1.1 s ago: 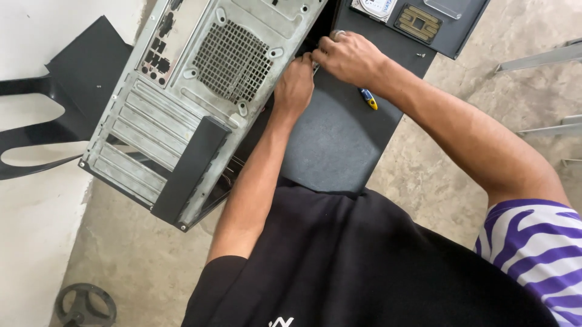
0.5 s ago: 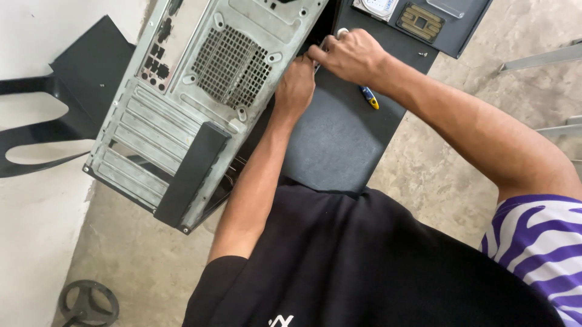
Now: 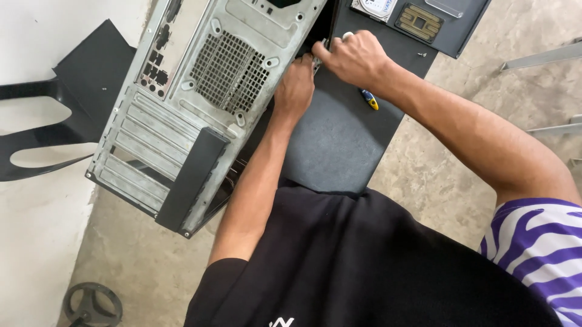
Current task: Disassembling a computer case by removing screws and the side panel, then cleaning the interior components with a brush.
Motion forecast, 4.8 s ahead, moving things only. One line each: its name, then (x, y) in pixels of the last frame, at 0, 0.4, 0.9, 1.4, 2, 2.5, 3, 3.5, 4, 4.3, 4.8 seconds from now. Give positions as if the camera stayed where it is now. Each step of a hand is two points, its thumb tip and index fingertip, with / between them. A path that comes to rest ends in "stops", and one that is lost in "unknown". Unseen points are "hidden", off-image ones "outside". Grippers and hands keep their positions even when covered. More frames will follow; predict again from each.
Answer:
grey metal computer case: (209, 102) (207, 97) (198, 100) (190, 94) (197, 97) (200, 100) (207, 116) (210, 122) (211, 115) (214, 112) (199, 113)
yellow-handled screwdriver: hidden hidden (337, 94) (335, 89) (336, 91) (332, 95) (318, 101) stops
left hand: (310, 61)/(310, 66) (311, 64)/(311, 64) (313, 62)/(307, 65) (322, 59)/(314, 66) (321, 60)/(314, 64) (320, 57)/(313, 63) (311, 68)/(308, 76) (306, 88)/(298, 83) (316, 65)/(311, 73) stops
right hand: (328, 54)/(325, 49) (330, 57)/(323, 59) (336, 102)/(344, 99) (332, 64)/(341, 45) (333, 66)/(325, 62) (331, 58)/(325, 60) (319, 70)/(319, 72) (322, 69)/(321, 73) (321, 65)/(320, 58) (326, 58)/(328, 62) (325, 68)/(334, 52)

